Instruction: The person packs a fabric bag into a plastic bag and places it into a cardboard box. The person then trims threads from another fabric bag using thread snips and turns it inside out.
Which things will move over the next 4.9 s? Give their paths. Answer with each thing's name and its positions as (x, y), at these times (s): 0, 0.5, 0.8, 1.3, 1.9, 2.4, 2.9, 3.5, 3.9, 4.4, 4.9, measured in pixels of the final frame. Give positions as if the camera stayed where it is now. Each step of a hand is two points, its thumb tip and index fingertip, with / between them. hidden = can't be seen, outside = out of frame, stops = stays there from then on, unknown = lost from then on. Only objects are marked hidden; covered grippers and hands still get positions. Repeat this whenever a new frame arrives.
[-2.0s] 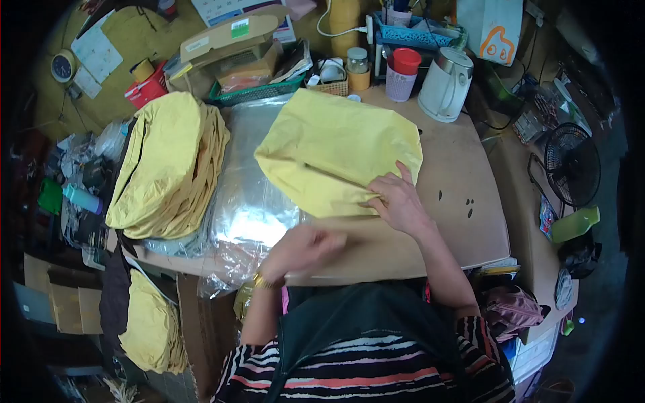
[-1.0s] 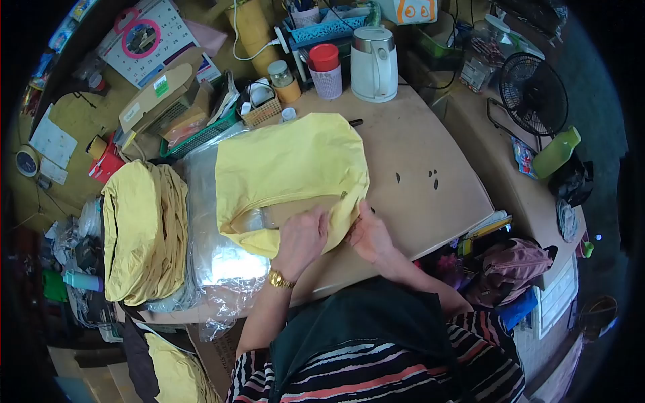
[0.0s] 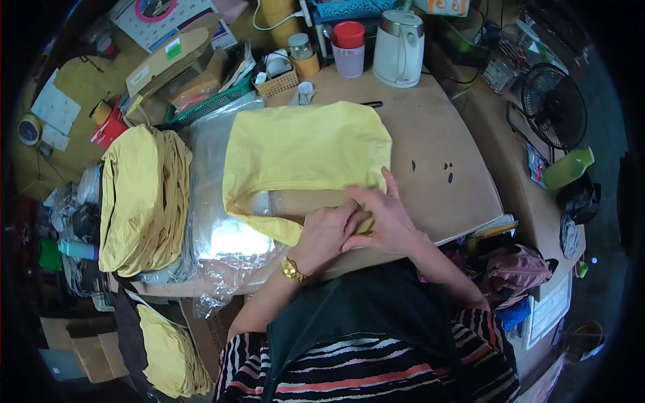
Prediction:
yellow fabric shoulder bag: (307, 153) (312, 172) (324, 196) (334, 195) (313, 98) (337, 180) (330, 181) (336, 194) (332, 195) (325, 193) (308, 194)
left hand: (356, 219)/(348, 217) (267, 244)/(258, 242) (284, 282)/(286, 264) (252, 180)/(254, 181) (219, 184)/(225, 177) (272, 231)/(266, 220) (271, 227)/(269, 216) (261, 208)/(265, 211) (253, 203)/(259, 214) (239, 210)/(244, 215) (390, 191)/(387, 181)
right hand: (358, 206)/(370, 181) (403, 194)/(403, 195) (429, 209)/(427, 207) (385, 134)/(385, 134) (465, 114)/(457, 108) (431, 192)/(432, 182) (429, 186)/(426, 180) (422, 149)/(420, 151) (425, 151)/(424, 150) (396, 175)/(397, 170) (397, 193)/(402, 186)

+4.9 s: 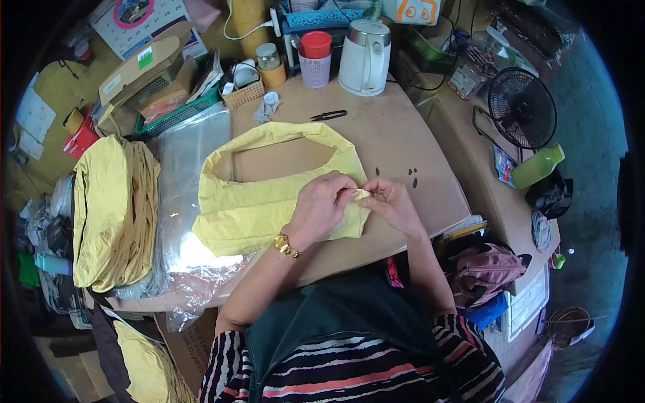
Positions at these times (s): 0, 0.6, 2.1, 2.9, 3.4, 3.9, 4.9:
yellow fabric shoulder bag: (272, 205) (314, 203) (296, 211) (289, 203) (295, 195) (299, 203) (304, 198)
left hand: (353, 198)/(349, 189) (283, 225)/(271, 216) (258, 252)/(268, 264) (235, 219)/(219, 206) (239, 248)/(210, 237) (242, 247)/(216, 236) (247, 245)/(246, 241)
right hand: (360, 201)/(365, 193) (388, 167)/(386, 173) (234, 218)/(252, 212) (390, 170)/(408, 150) (373, 207)/(382, 208) (381, 211)/(392, 197) (391, 206)/(390, 204)

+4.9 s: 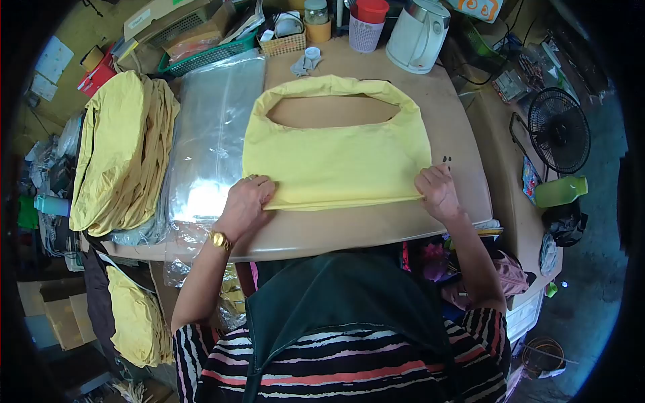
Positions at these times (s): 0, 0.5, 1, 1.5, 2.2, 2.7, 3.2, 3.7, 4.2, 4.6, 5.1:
yellow fabric shoulder bag: (337, 161) (338, 168) (338, 173) (336, 171) (319, 168) (323, 195) (338, 184) (343, 182) (342, 184) (337, 180) (349, 178)
left hand: (264, 201)/(264, 197) (255, 204)/(255, 201) (269, 208)/(265, 199) (314, 210)/(311, 168) (371, 223)/(373, 183) (331, 222)/(319, 178) (330, 205)/(305, 164) (312, 172)/(290, 135) (261, 132)/(258, 131) (384, 207)/(387, 169) (398, 178)/(398, 161)
right hand: (423, 189)/(423, 187) (432, 184)/(428, 177) (418, 188)/(421, 182) (402, 180)/(411, 152) (368, 172)/(375, 143) (371, 193)/(379, 160) (398, 179)/(410, 150) (419, 139)/(430, 115) (419, 134)/(417, 129) (415, 124)/(426, 112) (393, 190)/(408, 162)

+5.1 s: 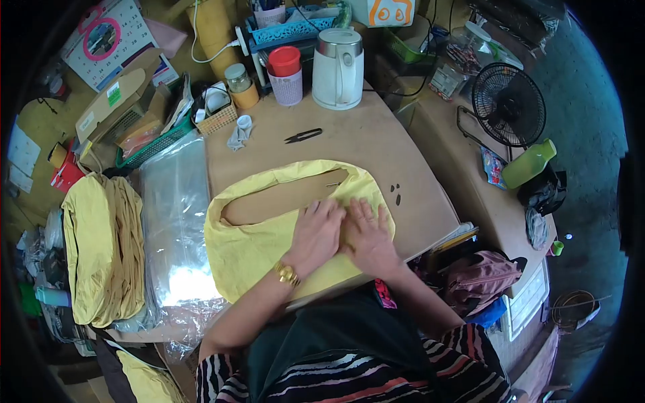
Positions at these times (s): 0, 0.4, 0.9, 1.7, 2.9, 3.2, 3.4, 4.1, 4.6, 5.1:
yellow fabric shoulder bag: (297, 242) (309, 235) (300, 241) (267, 246) (268, 254) (267, 256) (267, 254) (267, 256) (268, 257) (271, 260)
small grey cloth: (239, 137) (239, 137) (239, 137) (239, 137) (309, 184) (287, 221) (289, 226) (293, 225) (285, 230) (310, 200)
left hand: (342, 229)/(340, 211) (346, 141)/(345, 136) (380, 217)/(380, 184) (283, 304)/(274, 275) (304, 276)/(296, 244) stops
right hand: (341, 240)/(350, 208) (337, 247)/(336, 214) (339, 252)/(340, 224) (223, 243)/(213, 225) (296, 183)/(289, 179) (286, 221)/(279, 221) (293, 229)/(284, 229) (292, 230)/(283, 228) (286, 233)/(278, 232) (297, 208)/(296, 206)

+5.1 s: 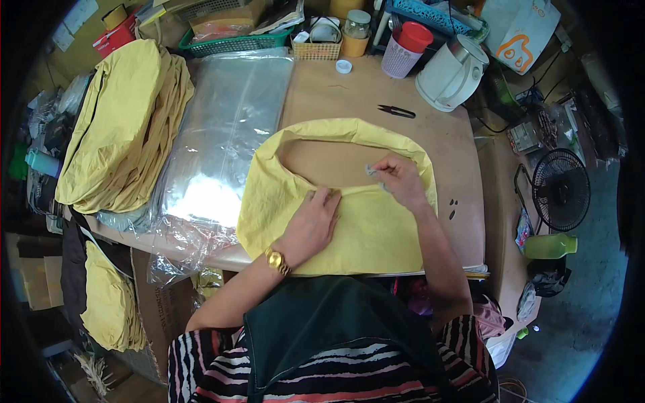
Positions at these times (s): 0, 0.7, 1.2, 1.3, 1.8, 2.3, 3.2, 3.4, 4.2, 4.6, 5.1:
yellow fabric shoulder bag: (341, 217) (339, 218) (340, 214) (342, 216) (345, 205) (354, 197) (361, 186) stops
small grey cloth: (375, 173) (354, 168) (361, 93) (372, 95) stops
black thread snips: (396, 111) (396, 111) (354, 76) stops
left hand: (337, 216)/(337, 197) (332, 226)/(339, 200) (337, 206)/(331, 170) (309, 179)/(300, 147) (267, 138)/(265, 126) (348, 218)/(335, 174) (186, 252)/(180, 240) (164, 236)/(156, 232) (218, 242)/(228, 224) (224, 194)/(202, 169) (201, 188)/(193, 187)
right hand: (372, 176)/(371, 173) (366, 165)/(360, 164) (348, 103)/(357, 76) (328, 186)/(328, 148) (421, 151)/(426, 145) (419, 192)/(435, 168) (341, 204)/(345, 178) (189, 240)/(181, 210) (162, 233)/(163, 220) (246, 170)/(254, 134) (222, 316)/(211, 307)

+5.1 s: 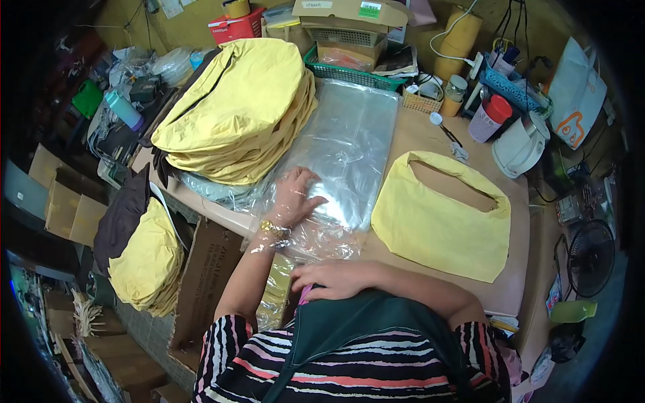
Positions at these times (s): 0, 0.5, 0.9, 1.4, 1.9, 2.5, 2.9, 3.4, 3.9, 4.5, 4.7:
clear plastic bag: hidden hidden hidden hidden hidden (315, 183) (172, 275) (268, 228) (371, 244) (386, 247) (393, 239)
left hand: (319, 188)/(313, 184) (314, 168)/(314, 161) (307, 184)/(303, 158) (295, 185)/(294, 172) (293, 197)/(288, 196) (300, 248)/(292, 259) (135, 264)/(141, 279) (360, 245)/(362, 223) (389, 218)/(380, 201) (397, 211)/(393, 216) (410, 214)/(401, 165)
right hand: (311, 301)/(299, 291) (298, 217)/(314, 182) (315, 178)/(333, 160) (296, 196)/(311, 170) (298, 201)/(310, 168) (291, 216)/(299, 172) (297, 209)/(296, 165) (361, 205)/(358, 195) (478, 229)/(483, 220) (414, 222)/(428, 209) (421, 222)/(438, 191)

